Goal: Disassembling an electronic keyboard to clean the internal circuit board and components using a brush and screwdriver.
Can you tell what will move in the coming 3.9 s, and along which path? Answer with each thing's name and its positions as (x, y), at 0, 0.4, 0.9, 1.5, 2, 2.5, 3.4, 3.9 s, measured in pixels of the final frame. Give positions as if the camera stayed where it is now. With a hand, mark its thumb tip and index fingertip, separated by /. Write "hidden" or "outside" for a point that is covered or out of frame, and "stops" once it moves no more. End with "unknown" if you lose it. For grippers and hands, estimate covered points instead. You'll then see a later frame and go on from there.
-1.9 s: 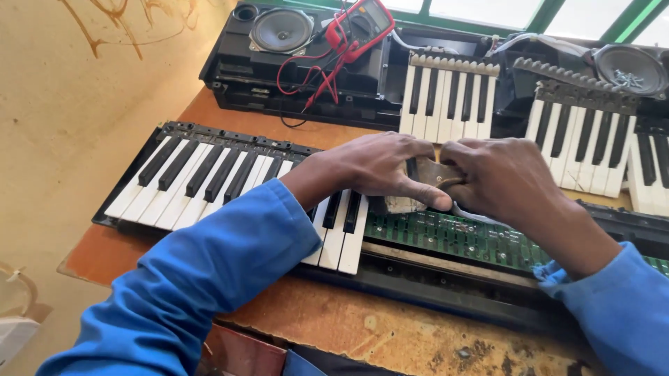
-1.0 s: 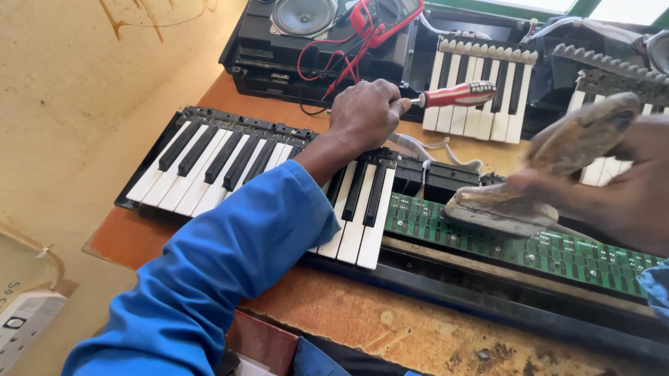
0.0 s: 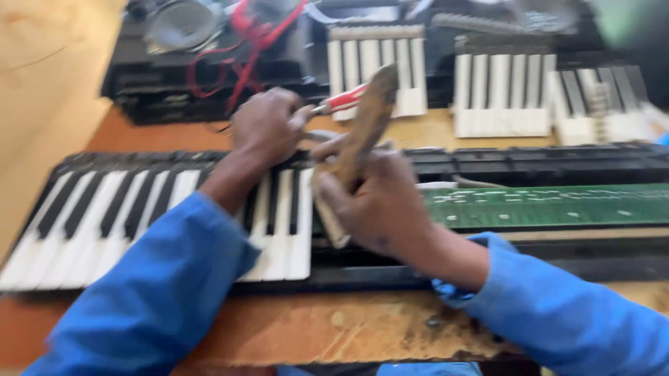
wooden-handled brush: (353, 157) (594, 170) (451, 165) (518, 165) (510, 159) (471, 134) (396, 85) (488, 105)
red and white screwdriver: (334, 103) (337, 104) (329, 106) (332, 105) (329, 101) (319, 74) (319, 44) (312, 37)
left hand: (311, 110)/(296, 122) (312, 108)/(299, 124) (305, 111)/(289, 124) (305, 109)/(292, 124) (306, 106)/(290, 125) (293, 85)/(287, 105) (295, 60)/(276, 96) (288, 57)/(268, 97)
right hand: (328, 175)/(318, 163) (552, 160)/(548, 148) (403, 180)/(433, 221) (490, 175)/(500, 188) (475, 161)/(461, 157) unknown

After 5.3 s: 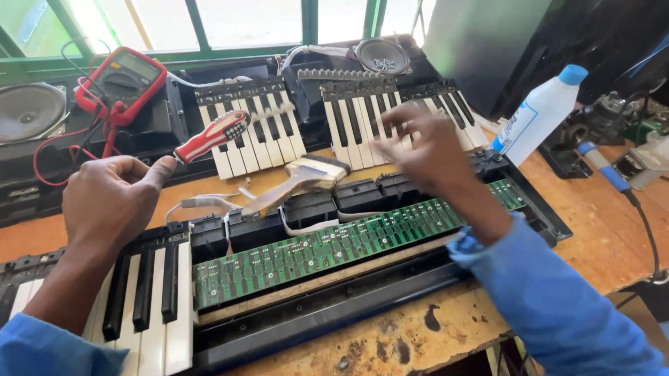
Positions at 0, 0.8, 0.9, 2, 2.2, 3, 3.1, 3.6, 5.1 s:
red and white screwdriver: (197, 144) (204, 155) (202, 153) (256, 113) (236, 116) (213, 117) (210, 113) (172, 91) (223, 98)
white bottle with blue cap: (538, 117) (537, 104) (535, 103) (506, 119) (506, 119) (506, 119) (506, 119) hidden hidden
beige rubber contact strip: (267, 113) (267, 113) (267, 113) (267, 113) (267, 113) (267, 113) (267, 113) (270, 131) (213, 86)
left hand: (170, 160)/(155, 195) (182, 166)/(164, 196) (180, 166)/(163, 196) (220, 135)/(222, 158) (204, 134)/(202, 160) (193, 134)/(184, 168) (191, 132)/(180, 168) (159, 122)/(163, 154) (199, 124)/(194, 154)
right hand: (375, 146)/(383, 128) (512, 117)/(549, 111) (512, 122)/(546, 117) (540, 157)/(540, 169) (520, 136)/(518, 146) (346, 148)/(354, 148) (330, 143)/(321, 137) (302, 132)/(301, 123) (239, 73)/(238, 67)

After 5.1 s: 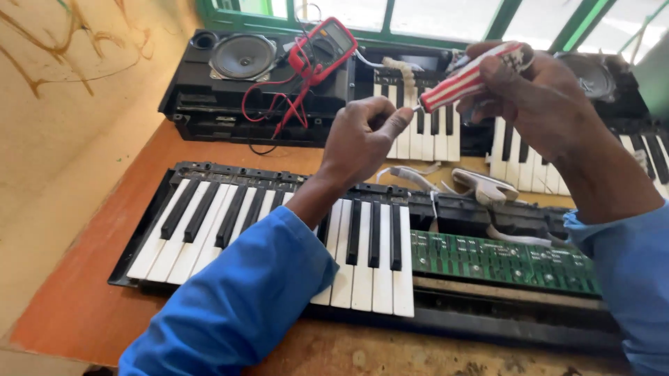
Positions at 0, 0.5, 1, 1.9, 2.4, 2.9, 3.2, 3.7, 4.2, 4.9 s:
red and white screwdriver: (444, 92) (535, 84) (482, 109) (367, 91) (395, 90) (393, 65) (380, 72) (389, 143) (384, 168) (383, 166)
left hand: (409, 110)/(390, 136) (444, 150)/(429, 174) (438, 165)/(432, 161) outside/(77, 13) (21, 10)/(47, 32) (67, 7)/(82, 35) (206, 30)/(214, 55) (330, 140)/(326, 142) (352, 183)/(357, 196) (358, 158)/(348, 185)
right hand: (481, 72)/(466, 65) outside/(607, 2) outside/(515, 5) outside/(386, 17) (428, 4)/(414, 24) (444, 18)/(422, 9) (412, 51)/(412, 37) (419, 161)/(418, 136) (414, 190)/(407, 169) (385, 197)/(383, 197)

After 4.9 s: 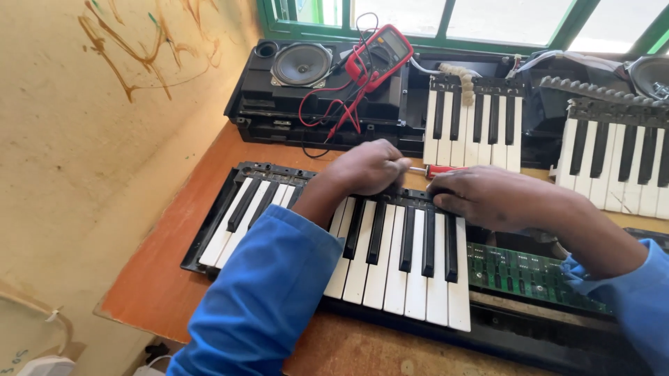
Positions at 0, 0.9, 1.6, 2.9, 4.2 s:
left hand: (410, 162)/(398, 188) (405, 152)/(390, 179) (410, 153)/(365, 169) (379, 144)/(362, 182) (387, 170)/(368, 183)
right hand: (437, 201)/(433, 201) (431, 200)/(433, 192) (441, 219)/(444, 188) (441, 214)/(449, 201) (441, 206)/(446, 198)

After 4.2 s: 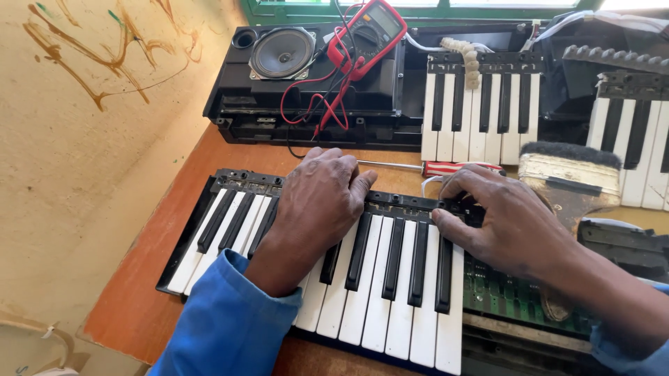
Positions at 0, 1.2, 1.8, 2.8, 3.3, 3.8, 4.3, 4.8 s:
left hand: (374, 174)/(354, 188) (372, 159)/(353, 186) (387, 153)/(365, 181) (337, 215)/(330, 191) (342, 233)/(328, 214) (341, 232)/(328, 227) (350, 270)/(329, 204) (338, 251)/(336, 215)
right hand: (436, 214)/(445, 203) (441, 218)/(440, 200) (447, 201)/(438, 198) (448, 195)/(436, 187) (447, 202)/(431, 190) (443, 215)/(429, 199) (451, 219)/(428, 203) (450, 217)/(430, 201)

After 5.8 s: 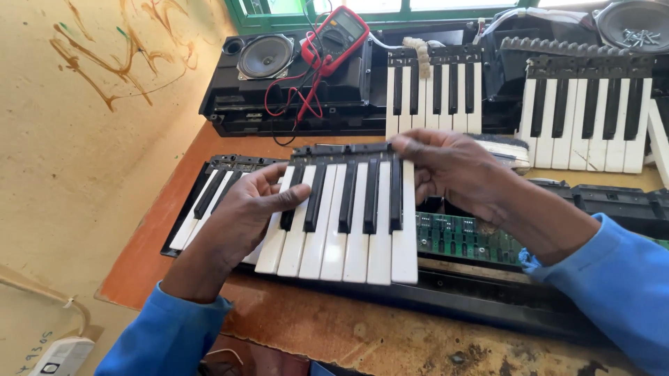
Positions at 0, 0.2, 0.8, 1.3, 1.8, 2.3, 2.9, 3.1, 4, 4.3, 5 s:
one-octave piano key section: (341, 212) (347, 171) (431, 104) (424, 116) (419, 121) (412, 130) (421, 117) (438, 96) (361, 53) (358, 70) (337, 90)
red multimeter with leads: (334, 40) (334, 40) (334, 40) (345, 35) (332, 25) (226, 48) (91, 97) (140, 150) (194, 169) stops
left hand: (302, 184)/(304, 165) (303, 151)/(300, 127) (318, 81)/(307, 74) (359, 72)/(315, 13) (341, 49)/(307, 14) (229, 66)/(200, 41) (97, 113)/(94, 108) (148, 164)/(126, 153) (202, 193)/(177, 167) stops
right hand: (408, 142)/(393, 149) (426, 123)/(406, 134) (478, 67)/(483, 64) (470, 81)/(478, 75) (459, 88)/(476, 78) (452, 101)/(469, 89) (465, 91)/(463, 82) (486, 75)/(479, 77) (398, 29)/(396, 29) (390, 48)/(397, 49) (368, 88)/(388, 72)

